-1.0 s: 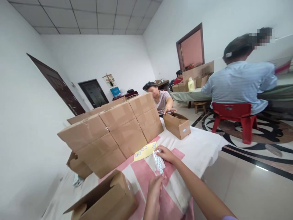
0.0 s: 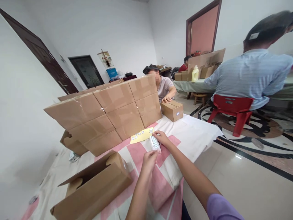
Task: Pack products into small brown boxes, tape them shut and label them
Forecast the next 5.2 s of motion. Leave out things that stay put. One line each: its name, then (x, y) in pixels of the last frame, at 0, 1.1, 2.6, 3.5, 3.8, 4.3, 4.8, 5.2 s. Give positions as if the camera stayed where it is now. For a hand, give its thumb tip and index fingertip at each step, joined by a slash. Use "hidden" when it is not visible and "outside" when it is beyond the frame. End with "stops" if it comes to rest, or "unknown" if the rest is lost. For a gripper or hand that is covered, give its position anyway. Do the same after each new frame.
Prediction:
left hand: (161, 149)/(161, 154) (159, 147)/(161, 151) (158, 152)/(159, 153) (157, 150)/(152, 150) (156, 150)/(152, 150) (156, 149)/(151, 150) (155, 149)/(152, 151) (156, 152)/(153, 152)

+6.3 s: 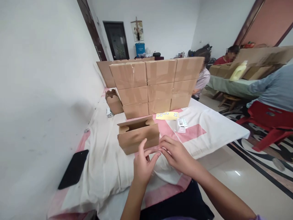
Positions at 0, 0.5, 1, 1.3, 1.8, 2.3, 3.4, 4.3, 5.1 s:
strip of clear tape: (156, 149) (152, 130) (147, 124) (146, 124) (147, 124) (147, 124) (146, 129) stops
small blue-bordered label sticker: hidden hidden hidden hidden hidden hidden (176, 113) hidden (173, 132)
left hand: (156, 152)/(148, 141) (128, 131)/(132, 122) (139, 136)/(137, 129) (138, 136)/(137, 130) (139, 136)/(136, 130) (138, 136)/(137, 130) (184, 139)/(189, 138) (181, 136)/(185, 135) (174, 129)/(174, 138)
right hand: (161, 148)/(157, 151) (155, 132)/(152, 133) (149, 125)/(142, 116) (148, 127)/(140, 119) (146, 128)/(147, 117) (145, 122)/(150, 123) (177, 114)/(174, 113) (176, 112)/(177, 113) (178, 130)/(176, 132)

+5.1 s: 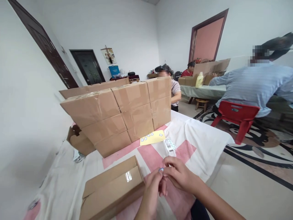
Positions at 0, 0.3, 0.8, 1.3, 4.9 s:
small brown cardboard box: (114, 189) (114, 189) (114, 189) (113, 183) hidden
small brown cardboard box: (80, 141) (80, 141) (80, 141) (80, 141) (56, 145)
small white and teal product pack: (78, 156) (78, 156) (78, 156) (78, 156) (54, 164)
small blue-bordered label sticker: (162, 170) (162, 198) (153, 182) (140, 183) hidden
left hand: (161, 169)/(165, 182) (159, 205)/(162, 208) (139, 195)/(133, 185) (121, 181)/(121, 169) (60, 163)/(54, 165)
right hand: (166, 172)/(164, 176) (168, 208)/(163, 194) (156, 180)/(158, 183) (140, 184)/(142, 176) (71, 151)/(74, 140)

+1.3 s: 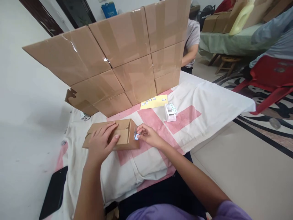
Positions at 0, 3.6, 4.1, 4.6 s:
small brown cardboard box: (80, 103) (73, 103) (38, 100) (126, 136)
small white and teal product pack: (85, 117) (67, 117) (31, 127) hidden
left hand: (117, 134)/(117, 125) (74, 117)/(71, 119) (44, 123)/(42, 123) unknown
right hand: (135, 138)/(138, 132) (78, 109)/(78, 100) (38, 122)/(32, 118) (107, 172)/(104, 171)

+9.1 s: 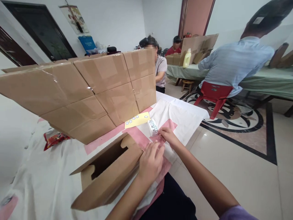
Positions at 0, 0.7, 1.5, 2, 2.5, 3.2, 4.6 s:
left hand: (158, 154)/(164, 147) (153, 134)/(155, 127) (151, 133)/(154, 127) (151, 132)/(152, 127) (153, 128)/(153, 128) stops

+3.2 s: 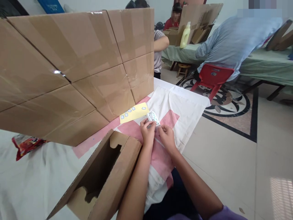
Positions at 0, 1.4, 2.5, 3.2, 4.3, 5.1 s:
small brown cardboard box: (101, 180) (101, 180) (101, 180) (111, 179) (105, 173) (101, 177)
strip of clear tape: hidden hidden (161, 128) (167, 147) (95, 174) (103, 173)
left hand: (154, 122)/(154, 122) (155, 123)/(155, 123) (152, 118)/(152, 121) (111, 183)/(102, 171) (88, 187)/(91, 177) outside
right hand: (159, 127)/(159, 132) (156, 125)/(157, 130) (162, 125)/(162, 131) (170, 142)/(170, 150) (97, 174)/(99, 180) (106, 167)/(97, 163)

